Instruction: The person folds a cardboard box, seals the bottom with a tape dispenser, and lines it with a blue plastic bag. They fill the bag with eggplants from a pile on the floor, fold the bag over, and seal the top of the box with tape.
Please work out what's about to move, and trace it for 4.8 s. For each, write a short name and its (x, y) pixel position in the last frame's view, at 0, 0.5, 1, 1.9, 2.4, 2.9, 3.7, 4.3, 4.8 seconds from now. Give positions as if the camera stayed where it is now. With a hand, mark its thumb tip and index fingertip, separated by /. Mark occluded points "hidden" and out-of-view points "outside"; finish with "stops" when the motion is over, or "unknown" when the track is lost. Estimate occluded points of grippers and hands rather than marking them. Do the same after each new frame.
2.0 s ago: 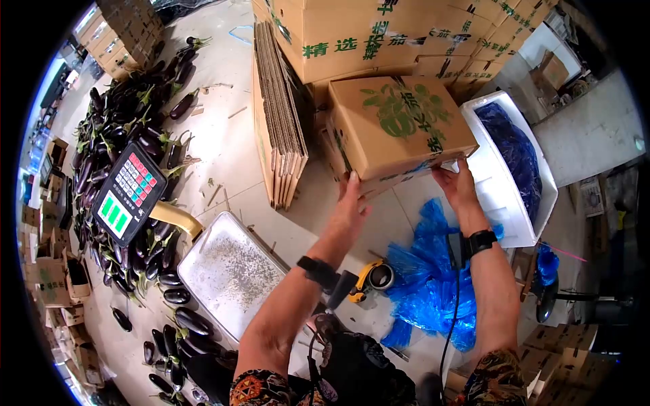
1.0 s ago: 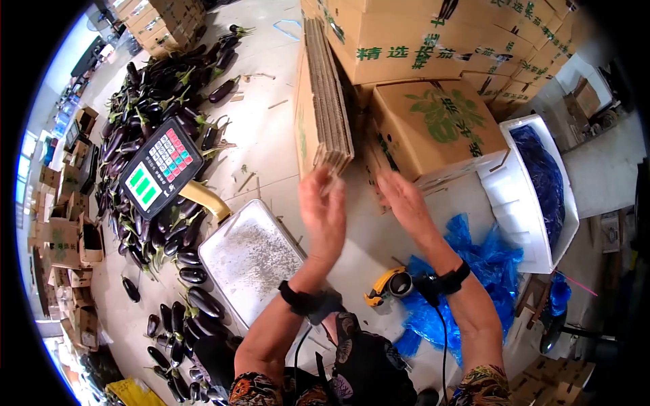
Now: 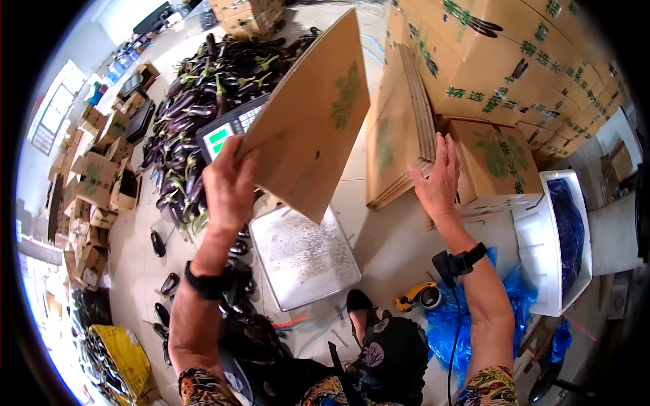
foldable cardboard box: (310, 122) (218, 266) (256, 301) (272, 285) (288, 262) (283, 268) (283, 277) (290, 274) (290, 272)
left hand: (253, 154)/(249, 141) (135, 272)/(130, 256) (185, 229)/(191, 214) (220, 273)/(219, 249) (219, 291)/(227, 263) (219, 249)/(200, 219) (214, 229)/(234, 218) (230, 232)/(230, 223) (227, 236)/(224, 227)
right hand: (412, 167)/(438, 133) (319, 246)/(326, 236) (276, 354)/(287, 340) (326, 260)/(322, 231) (280, 278)/(250, 258) (269, 260)/(253, 252) (294, 319)/(281, 269) (342, 244)/(355, 214) (324, 253)/(342, 220)

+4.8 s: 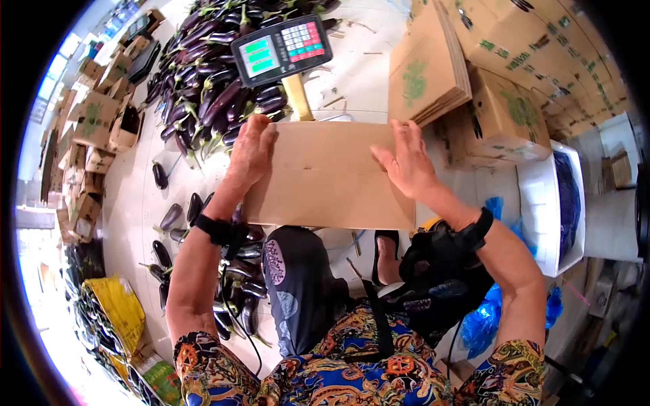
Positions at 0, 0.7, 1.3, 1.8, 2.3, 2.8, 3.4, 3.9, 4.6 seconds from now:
foldable cardboard box: (330, 176) (332, 173) (330, 178) (337, 173) (328, 177) (310, 187) stops
yellow tape dispenser: (431, 223) (432, 231) (417, 237) (503, 144) (353, 131) (334, 143) (328, 146) (305, 159) (310, 158)
left hand: (270, 129)/(264, 123) (264, 124)/(265, 124) (264, 126)/(264, 123) (272, 127)/(270, 123) (272, 128)/(270, 122) (258, 132)/(271, 125) (282, 143)/(293, 153) (212, 171)/(218, 176) (216, 167)/(221, 177)
right hand: (375, 150)/(393, 121) (451, 230)/(459, 226) (428, 233)/(427, 223) (501, 171)/(497, 143) (358, 168)/(367, 117) (345, 177)/(346, 126) (340, 179)/(336, 126) (321, 198)/(314, 135) (317, 183)/(315, 137)

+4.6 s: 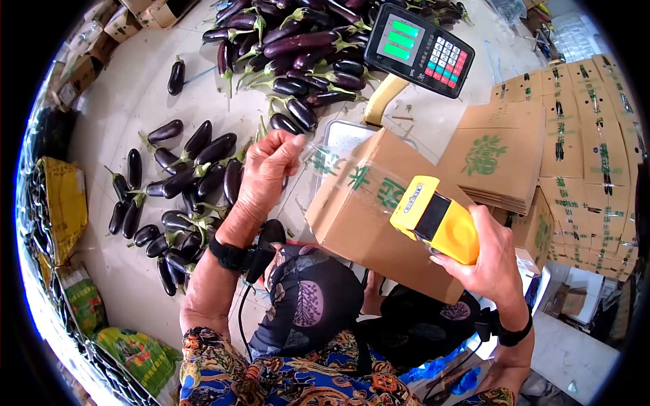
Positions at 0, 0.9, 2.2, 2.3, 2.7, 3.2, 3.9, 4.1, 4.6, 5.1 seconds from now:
foldable cardboard box: (386, 215) (384, 213) (417, 232) (425, 236) (426, 236) (432, 240) (428, 238) (425, 233) (425, 229) (395, 213)
yellow tape dispenser: (435, 220) (443, 222) (469, 261) (472, 270) (461, 268) (428, 264) (441, 253) (421, 246) (426, 280) (426, 280)
left hand: (300, 139)/(297, 153) (330, 181)/(323, 183) (394, 163)/(399, 143) (400, 161)/(401, 147) (410, 152)/(398, 123) (416, 152)/(407, 126) (415, 150)/(407, 122) (411, 145)/(403, 118) (412, 145)/(403, 120) (408, 133)/(386, 106)
right hand: (437, 257)/(465, 215) (434, 249)/(453, 210) (486, 296)/(507, 274) (485, 302)/(505, 282) (474, 296)/(493, 278) (436, 282)/(453, 268) (444, 268)/(448, 256) (438, 263)/(446, 253) (494, 235)/(486, 216) (424, 219)/(432, 206)

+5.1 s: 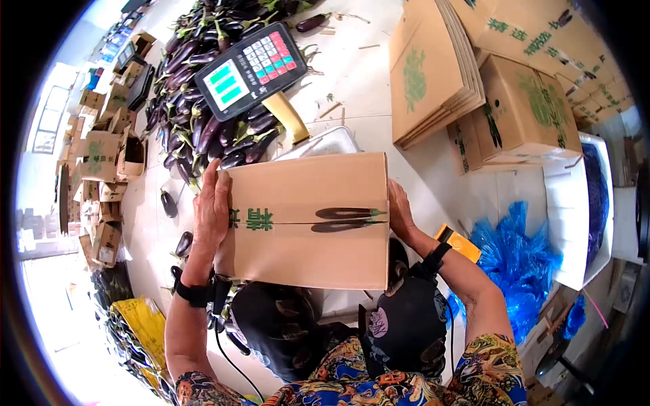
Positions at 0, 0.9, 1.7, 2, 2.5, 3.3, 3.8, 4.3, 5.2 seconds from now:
foldable cardboard box: (305, 221) (291, 234) (317, 220) (319, 224) (329, 227) (313, 272) stops
blue plastic bag: hidden hidden hidden hidden hidden (474, 330) (484, 375) (373, 374) (310, 320)
left hand: (223, 174)/(216, 162) (253, 205)/(217, 186) (259, 231)/(243, 209) (269, 218)/(275, 208) (291, 249)/(276, 216) (378, 350)/(378, 310) (463, 375)/(486, 354) (72, 314)/(82, 255) (395, 361)/(414, 349)
right hand: (381, 193)/(380, 175) (291, 328)/(293, 319) (380, 193)/(381, 184) (348, 211)/(342, 215) (429, 390)/(430, 381) (448, 341)/(447, 336) (485, 380)/(499, 351) (482, 341)/(494, 325) (342, 342)/(349, 324)

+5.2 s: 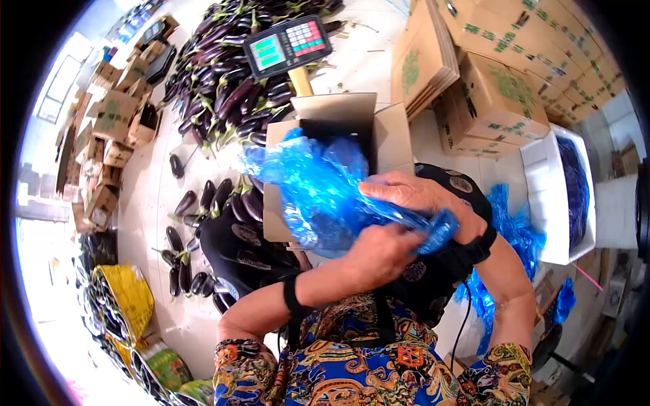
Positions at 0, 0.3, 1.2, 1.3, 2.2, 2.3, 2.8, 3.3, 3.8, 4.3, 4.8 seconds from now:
blue plastic bag: (330, 193) (348, 200) (321, 189) (330, 200) (318, 190) (310, 181) (322, 136) (333, 145) (329, 142) (321, 147) (325, 162)
left hand: (403, 256)/(420, 237) (421, 265)/(436, 245) (288, 238)/(308, 218) (249, 212)/(272, 194) (250, 173)/(266, 165) (229, 158)/(241, 153) (253, 123)/(259, 131) (270, 116)/(276, 124) (286, 119)/(293, 126) (277, 122)/(285, 126) (283, 128)/(291, 130)
right hand: (363, 193)/(363, 203) (382, 183)/(377, 174) (342, 223)/(341, 215) (320, 290)/(310, 281) (352, 129)/(340, 120) (386, 112)/(379, 103) (438, 112)/(434, 107) (441, 112)/(438, 111) (320, 136)/(343, 140) (315, 135)/(336, 129) (330, 159)/(343, 142)

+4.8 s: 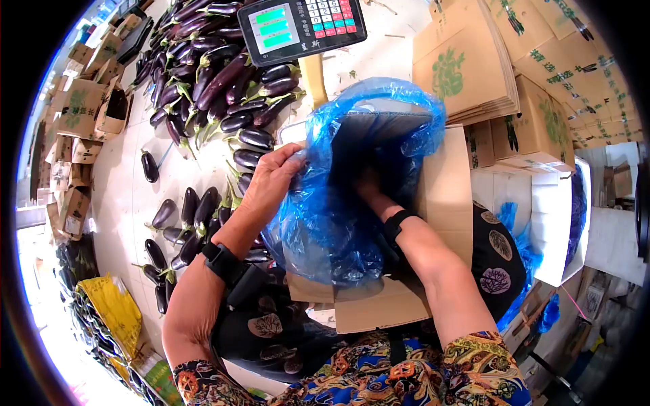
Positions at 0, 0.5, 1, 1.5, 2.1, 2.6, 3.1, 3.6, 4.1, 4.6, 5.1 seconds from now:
blue plastic bag: (345, 188) (348, 180) (353, 200) (382, 220) (398, 237) (382, 268) (389, 206) (376, 180) (385, 199) (387, 229) (391, 248)
left hand: (303, 156)/(312, 156) (301, 152)/(313, 155) (296, 150)/(309, 151) (372, 229)/(384, 234) (398, 304)/(398, 306) (321, 262)/(329, 272) (312, 112)/(316, 119) (293, 120)/(289, 121) (359, 266)/(372, 214) (305, 312)/(313, 305) (348, 376)/(363, 376)
right hand: (342, 172)/(358, 152) (326, 153)/(336, 159) (371, 246)/(370, 241) (406, 278)/(400, 276) (459, 171)/(464, 153) (447, 288)/(445, 272) (498, 189)/(492, 199) (470, 144)/(468, 148) (441, 212)/(438, 192) (472, 234)/(467, 229) (376, 299)/(360, 293)

